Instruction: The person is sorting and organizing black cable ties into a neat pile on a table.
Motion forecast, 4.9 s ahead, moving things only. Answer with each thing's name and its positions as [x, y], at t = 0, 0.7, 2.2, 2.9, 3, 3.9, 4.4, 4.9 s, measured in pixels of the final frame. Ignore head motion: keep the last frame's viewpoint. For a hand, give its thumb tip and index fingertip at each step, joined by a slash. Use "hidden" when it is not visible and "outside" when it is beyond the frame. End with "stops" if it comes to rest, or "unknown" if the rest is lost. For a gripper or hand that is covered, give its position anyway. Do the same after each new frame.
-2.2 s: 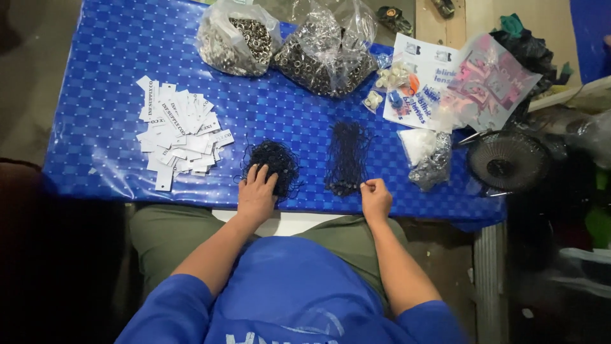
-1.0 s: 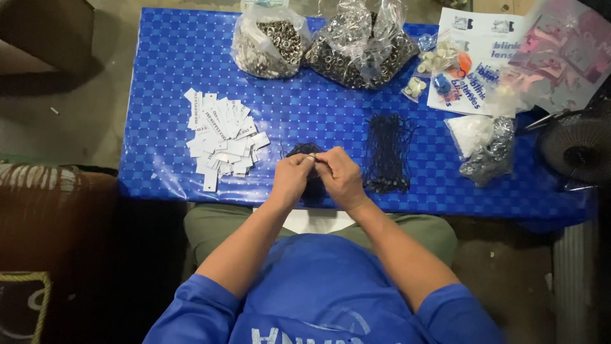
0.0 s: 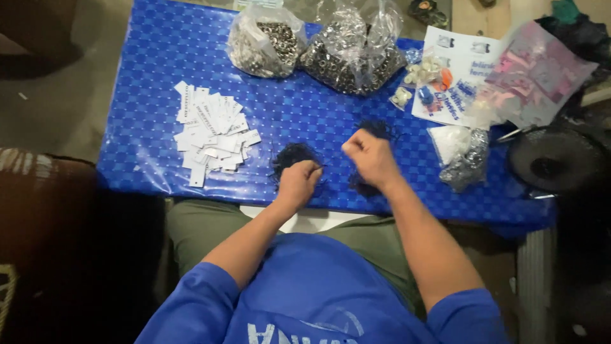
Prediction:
thin black tie: [331, 160] [324, 166] [391, 173] [383, 162] [384, 163] hidden hidden hidden
thin black tie: hidden hidden hidden hidden hidden [317, 173] [315, 178] [331, 170]
left hand: [320, 172]/[319, 169] [323, 162]/[323, 160] [301, 190]/[298, 177] [301, 180]/[296, 166] [298, 183]/[293, 169] [312, 174]/[316, 167] [280, 160]/[284, 154] [303, 192]/[301, 165]
right hand: [346, 143]/[348, 147] [326, 167]/[323, 169] [396, 162]/[400, 158] [384, 183]/[385, 181] [384, 184]/[386, 182] [319, 175]/[322, 172] [323, 174]/[322, 174] [344, 164]/[343, 166]

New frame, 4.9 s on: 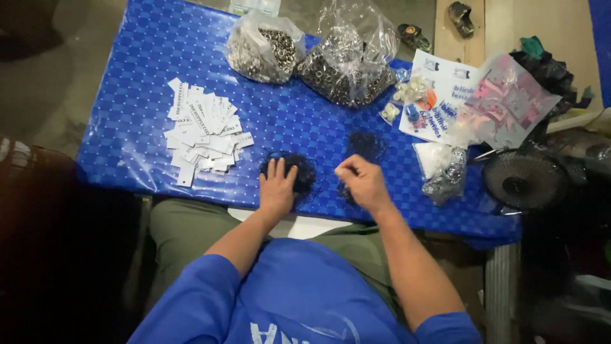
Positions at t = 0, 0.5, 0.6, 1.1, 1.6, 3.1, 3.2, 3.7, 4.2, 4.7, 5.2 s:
tangled bundle of black ties: [291, 174] [291, 174] [291, 174] [291, 174] [291, 174] [291, 174] [291, 174] [291, 174] [292, 166] [307, 155] [308, 152]
thin black tie: [326, 174] [347, 172] [345, 173] [369, 163] [362, 173] [370, 176] hidden hidden hidden hidden hidden
left hand: [294, 196]/[293, 169] [288, 187]/[286, 159] [305, 187]/[295, 152] [328, 180]/[312, 146] [333, 197]/[333, 201] [297, 195]/[293, 168] [294, 196]/[294, 167] [289, 198]/[291, 169] [291, 163]/[287, 155] [307, 158]/[304, 149] [307, 153]/[303, 145]
right hand: [338, 169]/[337, 171] [363, 163]/[361, 166] [358, 164]/[357, 166] [379, 155]/[378, 153] [390, 152]/[389, 156] [372, 194]/[374, 195] [348, 196]/[350, 197] [310, 188]/[315, 188] [314, 189]/[316, 184] [309, 188]/[311, 184] [295, 190]/[299, 193]

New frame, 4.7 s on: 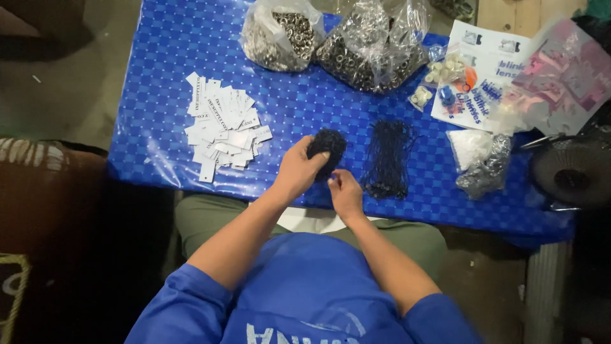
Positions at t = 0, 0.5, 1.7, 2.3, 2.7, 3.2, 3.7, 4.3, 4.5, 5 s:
tangled bundle of black ties: [327, 151] [327, 147] [304, 159] [304, 159] [304, 159] [304, 159] [304, 159] [309, 158] [311, 157] [327, 152]
thin black tie: [329, 177] [319, 179] [344, 189] [403, 171] [406, 169] [427, 149] [400, 162] hidden hidden hidden
left hand: [327, 154]/[324, 144] [327, 149]/[323, 139] [343, 184]/[343, 185] [334, 182]/[333, 181] [330, 185]/[328, 183] [324, 185]/[322, 171] [309, 180]/[306, 164] [300, 176]/[305, 158] [305, 162]/[300, 153] [322, 155]/[320, 146]
right hand: [331, 180]/[333, 176] [317, 182]/[321, 185] [346, 191]/[344, 195] [419, 161]/[414, 166] [415, 163]/[414, 159] [437, 136]/[436, 133] [407, 185]/[406, 183] [333, 204]/[334, 199] [335, 203]/[334, 198] [325, 179]/[326, 175]

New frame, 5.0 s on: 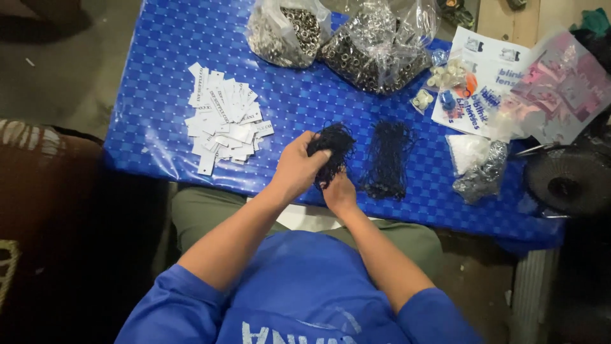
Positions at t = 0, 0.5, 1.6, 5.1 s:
tangled bundle of black ties: [331, 151] [315, 150] stops
thin black tie: [327, 181] [330, 185] [424, 128] hidden
left hand: [327, 154]/[325, 145] [318, 177]/[307, 153] [327, 188]/[327, 181] [320, 181]/[318, 162]
right hand: [326, 179]/[326, 175] [338, 183]/[338, 184] [434, 115]/[436, 115] unknown

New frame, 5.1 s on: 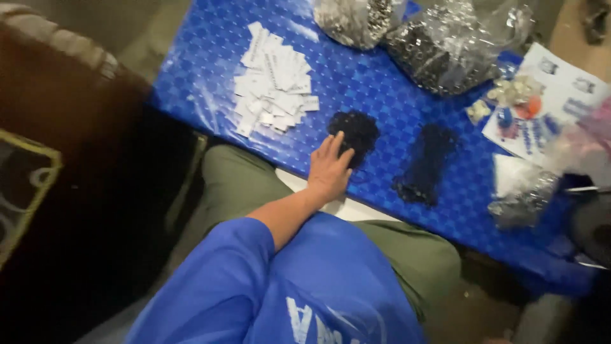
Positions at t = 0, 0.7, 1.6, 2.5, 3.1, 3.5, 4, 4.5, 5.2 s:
thin black tie: hidden hidden hidden [358, 163] [378, 171] [392, 178] [432, 177] [414, 164] hidden
left hand: [347, 171]/[350, 152] [335, 178]/[343, 154] [344, 148]/[344, 136] [347, 169]/[355, 149] [362, 173]/[363, 170] [351, 168]/[351, 169] [353, 185]/[354, 175] [348, 180]/[351, 169] [333, 164]/[335, 147]

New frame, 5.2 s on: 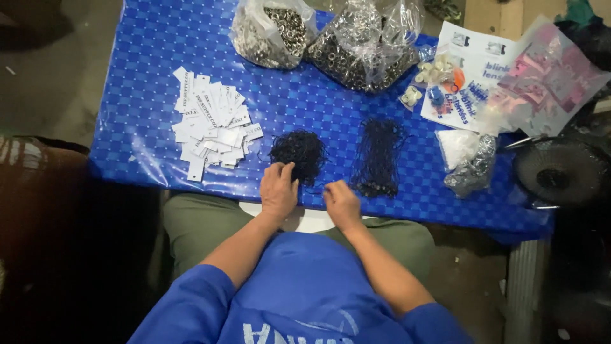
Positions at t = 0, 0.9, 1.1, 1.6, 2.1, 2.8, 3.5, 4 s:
thin black tie: [314, 192] [323, 167] [330, 166] [332, 169] [328, 166] [325, 169] [325, 175] [324, 176]
left hand: [295, 180]/[291, 164] [288, 176]/[286, 173] [289, 176]/[284, 171] [324, 176]/[325, 171] [301, 168]/[305, 163] [289, 163]/[295, 159] [308, 172]/[310, 156] [322, 185]/[322, 178]
right hand: [326, 190]/[328, 185] [338, 169]/[333, 163] [348, 161]/[344, 158] [346, 167]/[343, 161] [355, 170]/[355, 164] [355, 169]/[352, 169] [338, 177]/[337, 170] [326, 172]/[325, 179]

